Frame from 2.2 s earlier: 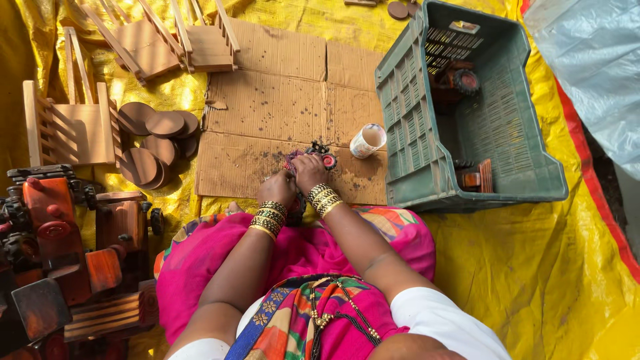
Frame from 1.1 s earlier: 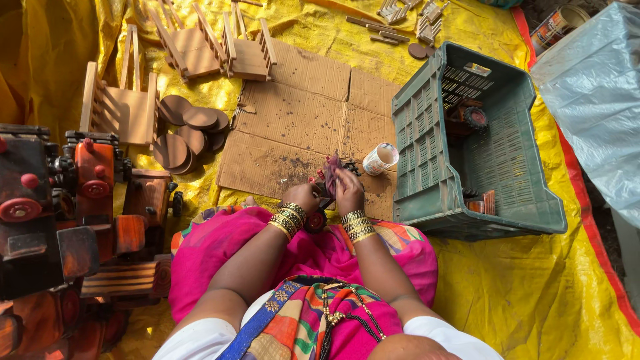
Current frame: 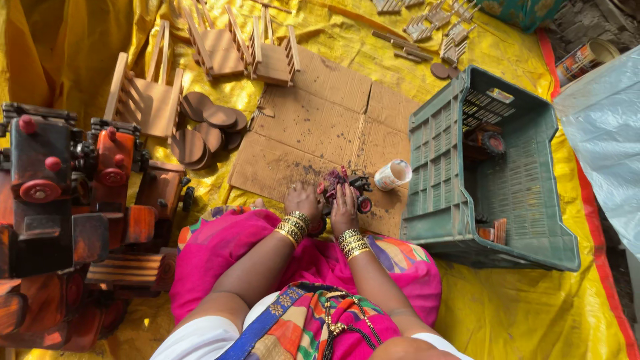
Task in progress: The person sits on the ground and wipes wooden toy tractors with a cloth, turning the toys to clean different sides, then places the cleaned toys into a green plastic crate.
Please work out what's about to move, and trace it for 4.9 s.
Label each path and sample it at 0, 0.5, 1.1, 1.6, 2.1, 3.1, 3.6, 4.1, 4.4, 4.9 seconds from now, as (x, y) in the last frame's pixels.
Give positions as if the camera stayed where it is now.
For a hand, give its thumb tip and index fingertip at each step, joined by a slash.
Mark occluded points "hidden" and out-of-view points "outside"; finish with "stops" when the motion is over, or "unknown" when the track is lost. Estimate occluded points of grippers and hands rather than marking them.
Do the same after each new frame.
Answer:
maroon wiping cloth: (335, 182) (349, 189) (330, 192) (364, 196) (357, 192) (355, 197) (367, 210) (362, 192) (370, 201) (372, 194)
left hand: (321, 202)/(311, 192) (318, 202)/(317, 199) (321, 209)/(316, 207) (314, 208)/(314, 207) (315, 208)/(312, 206) (316, 211)/(319, 207) (316, 210)/(319, 206) (319, 209)/(319, 207) (326, 210)/(325, 209) (328, 211)/(326, 208)
right hand: (334, 197)/(338, 179) (355, 209)/(355, 196) (338, 223)/(331, 212) (373, 204)/(373, 198) (366, 180)/(361, 187) (357, 186)/(359, 187) (385, 193)/(384, 192) (362, 182)/(367, 180) (384, 187)/(381, 189) (372, 182)/(384, 180)

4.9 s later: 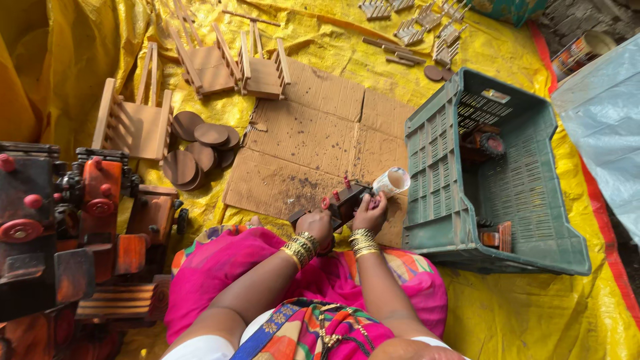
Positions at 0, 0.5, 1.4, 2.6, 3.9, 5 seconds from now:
dark wooden toy tractor: (341, 208) (352, 213) (330, 204) (316, 202) (317, 208) (317, 208)
maroon wiping cloth: (372, 203) (379, 219) (386, 224) (388, 212) (419, 222) (383, 250)
left hand: (328, 223)/(326, 220) (339, 237)/(339, 231) (313, 212)/(300, 192) (294, 199)/(299, 188) (334, 211)/(324, 173) (314, 261)/(309, 257)
right hand: (371, 191)/(384, 188) (394, 209)/(392, 209) (393, 190)/(392, 194) (405, 189)/(401, 194) (417, 214)/(424, 206) (398, 237)/(404, 223)

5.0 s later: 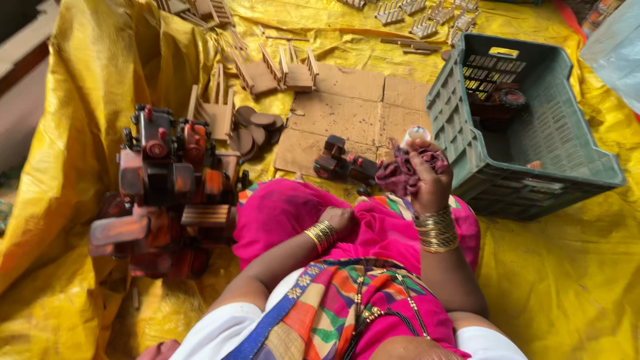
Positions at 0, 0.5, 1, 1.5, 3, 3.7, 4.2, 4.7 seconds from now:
maroon wiping cloth: (405, 170) (474, 186) (469, 170) (436, 176) (472, 177) (445, 162) (496, 166) (552, 184)
left hand: (355, 217)/(351, 216) (379, 214)/(386, 216) (367, 235)/(365, 231) (369, 255)/(367, 249) (355, 183)/(354, 170) (358, 199)/(350, 175) (359, 203)/(350, 200) (351, 190)/(345, 191)
right hand: (416, 155)/(420, 144) (479, 181)/(500, 175) (471, 159)/(489, 146) (439, 166)/(452, 155) (476, 169)/(501, 158) (443, 159)/(454, 142) (493, 166)/(503, 160) (567, 182)/(599, 179)

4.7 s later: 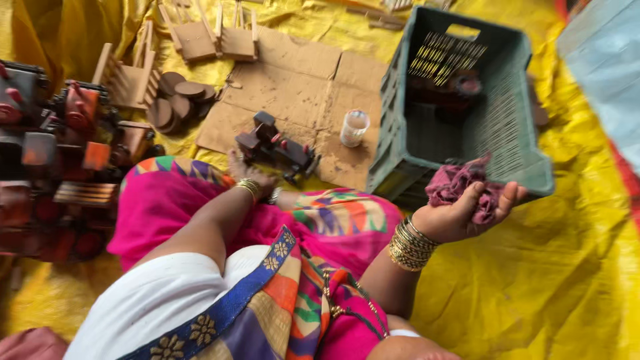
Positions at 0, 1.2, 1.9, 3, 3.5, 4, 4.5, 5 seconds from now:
dark wooden toy tractor: (277, 150) (277, 150) (277, 150) (282, 148) (289, 157) (293, 159) (292, 152) (307, 149)
maroon wiping cloth: (462, 187) (338, 182) (344, 186) (307, 151) (301, 154) (309, 158) (321, 139) (361, 148)
left hand: (285, 175)/(281, 176) (293, 171)/(284, 173) (300, 203)/(291, 201) (288, 162)/(277, 126) (282, 175)/(279, 130) (277, 177)/(288, 137) (286, 162)/(296, 146) (300, 151)/(297, 143)
right hand: (476, 186)/(508, 186) (335, 174)/(334, 162) (340, 178)/(340, 167) (305, 146)/(308, 143) (294, 147)/(304, 141) (304, 151)/(311, 144) (313, 131)/(322, 130) (370, 129)/(371, 131)

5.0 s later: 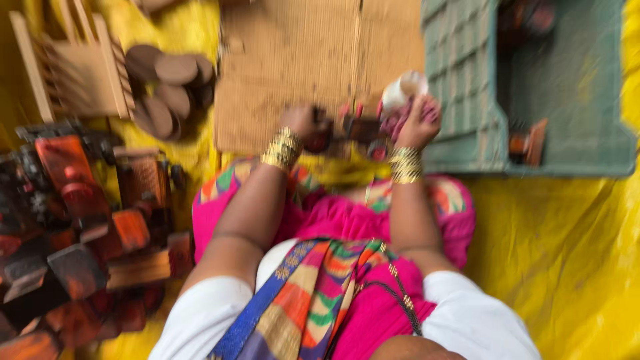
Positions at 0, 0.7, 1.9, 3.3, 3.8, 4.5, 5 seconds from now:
dark wooden toy tractor: (348, 128) (342, 126) (344, 124) (340, 119) (334, 121) (333, 118) (325, 120)
maroon wiping cloth: (408, 117) (352, 107) (352, 107) (329, 127) (338, 116) (319, 117) (339, 101)
left hand: (331, 123)/(321, 110) (323, 124)/(317, 111) (336, 111)/(327, 106) (309, 87)/(315, 99) (303, 86)/(315, 94) (292, 87)/(306, 94) (289, 88)/(303, 94)
right hand: (420, 93)/(419, 95) (354, 128)/(359, 101) (346, 134)/(343, 110) (335, 132)/(329, 109) (343, 121)/(339, 110) (331, 132)/(323, 124) (348, 112)/(342, 103)

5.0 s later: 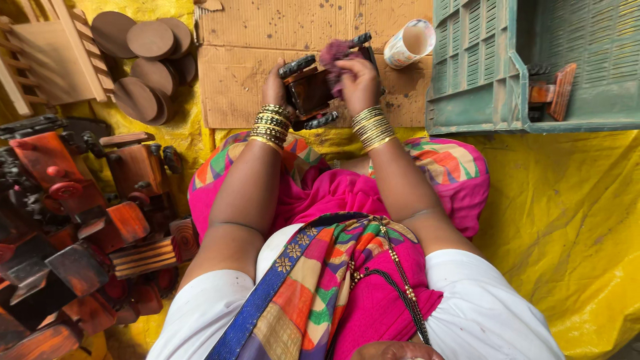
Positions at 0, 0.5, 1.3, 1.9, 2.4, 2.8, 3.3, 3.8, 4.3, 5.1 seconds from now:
dark wooden toy tractor: (322, 86) (326, 89) (334, 93) (340, 91) (341, 88) (340, 91) (330, 90) (329, 90) (345, 99) (348, 78)
maroon wiping cloth: (337, 62) (341, 56) (354, 67) (367, 85) (371, 77) (376, 101) (366, 72) (384, 139) (379, 130) (376, 127)
left hand: (281, 52)/(296, 57) (288, 53)/(302, 59) (305, 56)/(314, 63) (309, 50)/(317, 66) (313, 44)/(321, 61) (306, 45)/(319, 58) (293, 49)/(307, 55) (290, 49)/(305, 57) (327, 78)/(327, 71) (342, 121)/(357, 108)
right hand: (347, 74)/(340, 64) (352, 72)/(345, 64) (370, 69)/(365, 64) (377, 94)/(371, 93) (374, 67)/(385, 61) (384, 86)/(390, 79) (367, 70)/(382, 50) (393, 142)/(385, 129) (388, 126)/(379, 115) (384, 122)/(376, 111)

